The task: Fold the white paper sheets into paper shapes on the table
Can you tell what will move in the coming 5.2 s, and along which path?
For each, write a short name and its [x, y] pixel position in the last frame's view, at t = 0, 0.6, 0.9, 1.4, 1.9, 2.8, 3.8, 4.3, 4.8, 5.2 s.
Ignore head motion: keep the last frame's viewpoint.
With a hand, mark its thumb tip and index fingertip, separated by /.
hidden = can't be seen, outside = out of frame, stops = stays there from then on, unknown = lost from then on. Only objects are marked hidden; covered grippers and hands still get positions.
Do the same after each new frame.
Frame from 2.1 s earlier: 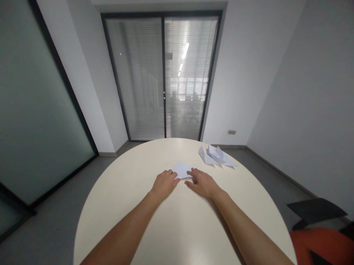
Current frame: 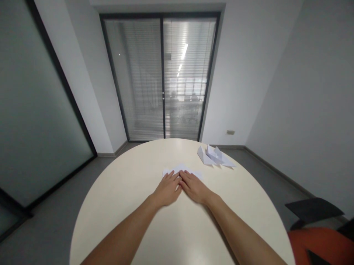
white folded paper sheet: [181, 171] [181, 172] [181, 172] [180, 171] [182, 172] [179, 174] [178, 169] [186, 176] [186, 180] [180, 170]
left hand: [181, 186]/[184, 177] [181, 186]/[182, 176] [180, 185]/[178, 174] [180, 185]/[179, 174] [179, 183]/[178, 174] [176, 178]/[176, 178] [171, 171]/[176, 165] [175, 174]/[182, 170] [175, 173]/[182, 170] [169, 170]/[173, 165]
right hand: [181, 181]/[179, 172] [184, 182]/[185, 171] [185, 181]/[187, 170] [183, 184]/[181, 172] [189, 180]/[188, 173] [184, 176]/[182, 177] [185, 174]/[182, 166] [191, 167]/[184, 166] [190, 165]/[186, 166] [190, 164]/[187, 164]

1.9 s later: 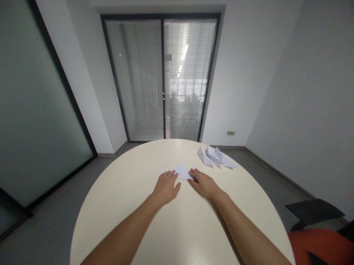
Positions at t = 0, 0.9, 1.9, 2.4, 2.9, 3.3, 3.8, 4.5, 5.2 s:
white folded paper sheet: [182, 172] [180, 174] [178, 169] [186, 176] [187, 180] [180, 170] [178, 166] [184, 179] [184, 176]
left hand: [179, 184]/[178, 175] [176, 178]/[176, 178] [171, 171]/[177, 166] [176, 174]/[182, 170] [176, 173]/[182, 170] [170, 170]/[174, 166] [172, 171]/[174, 170] [173, 171]/[178, 167] [178, 172]/[177, 167]
right hand: [189, 181]/[188, 173] [184, 176]/[182, 178] [186, 174]/[182, 166] [191, 168]/[184, 166] [191, 165]/[186, 166] [191, 164]/[187, 164] [192, 165]/[191, 166] [190, 166]/[186, 167] [189, 168]/[185, 165]

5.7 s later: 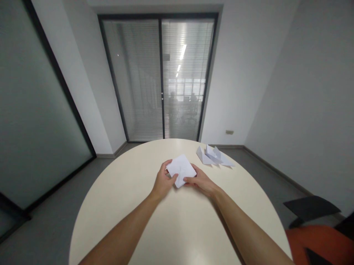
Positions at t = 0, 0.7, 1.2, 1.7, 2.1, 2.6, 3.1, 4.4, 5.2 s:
white folded paper sheet: [181, 170] [183, 175] [183, 179] [182, 182] stops
left hand: [178, 174]/[171, 161] [183, 188]/[187, 184] [183, 190]/[188, 186] [184, 193]/[186, 187] [183, 196]/[183, 190] [182, 191]/[182, 185] [179, 183]/[180, 185] [173, 179]/[178, 174] [177, 182]/[180, 179]
right hand: [185, 178]/[184, 165] [191, 174]/[188, 170] [185, 179]/[182, 173] [185, 179]/[181, 176] [182, 181]/[180, 173] [181, 180]/[176, 177] [182, 192]/[178, 180] [186, 177]/[183, 173] [187, 178]/[189, 177]

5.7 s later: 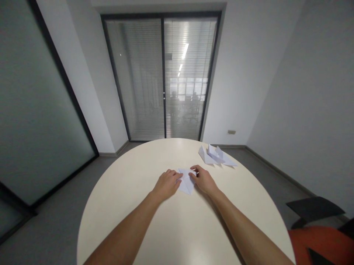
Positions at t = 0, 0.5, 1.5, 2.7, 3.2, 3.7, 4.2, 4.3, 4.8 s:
white folded paper sheet: [186, 180] [186, 184] [184, 169] [184, 175] [185, 175] [183, 175] [179, 176] [179, 176] [183, 177]
left hand: [180, 180]/[183, 176] [179, 177]/[179, 176] [175, 170]/[177, 167] [179, 181]/[180, 181] [178, 176]/[177, 179] [176, 177]/[177, 175] [175, 176]/[178, 172] [176, 178]/[180, 168] [183, 184]/[184, 174]
right hand: [191, 173]/[191, 170] [188, 173]/[187, 164] [193, 174]/[187, 169] [193, 180]/[188, 180] [191, 174]/[191, 179] [191, 177]/[186, 170] [180, 187]/[177, 175] [180, 188]/[177, 174] [184, 181]/[183, 171]

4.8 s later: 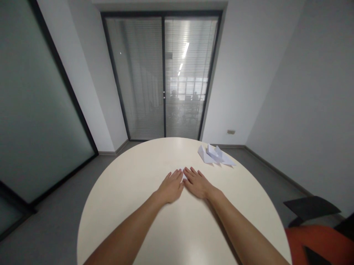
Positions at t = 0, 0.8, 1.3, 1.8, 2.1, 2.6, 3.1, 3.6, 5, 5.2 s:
white folded paper sheet: [183, 175] [183, 177] [182, 176] [181, 175] [181, 174] [182, 173] [178, 172] [179, 168] [180, 174] [180, 174]
left hand: [183, 182]/[184, 173] [182, 182]/[184, 177] [182, 182]/[182, 171] [182, 180]/[182, 170] [182, 178]/[181, 168] [178, 170]/[179, 169] [174, 167]/[176, 163] [174, 169]/[174, 161] [182, 182]/[183, 171] [180, 179]/[182, 171]
right hand: [184, 180]/[182, 170] [186, 182]/[181, 179] [185, 181]/[180, 171] [183, 180]/[180, 169] [185, 178]/[180, 169] [186, 170]/[183, 167] [183, 173]/[177, 167] [182, 171]/[182, 160] [182, 178]/[179, 170] [183, 178]/[178, 170]

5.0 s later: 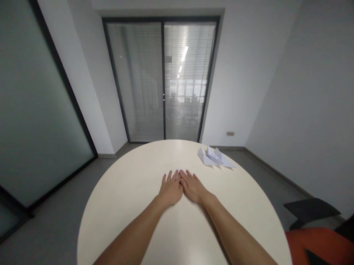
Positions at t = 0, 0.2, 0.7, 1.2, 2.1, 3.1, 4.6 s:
right hand: [181, 181]/[178, 172] [182, 181]/[178, 173] [182, 183]/[179, 174] [183, 183]/[180, 173] [183, 182]/[183, 173] [184, 180]/[183, 175] [184, 171]/[181, 169]

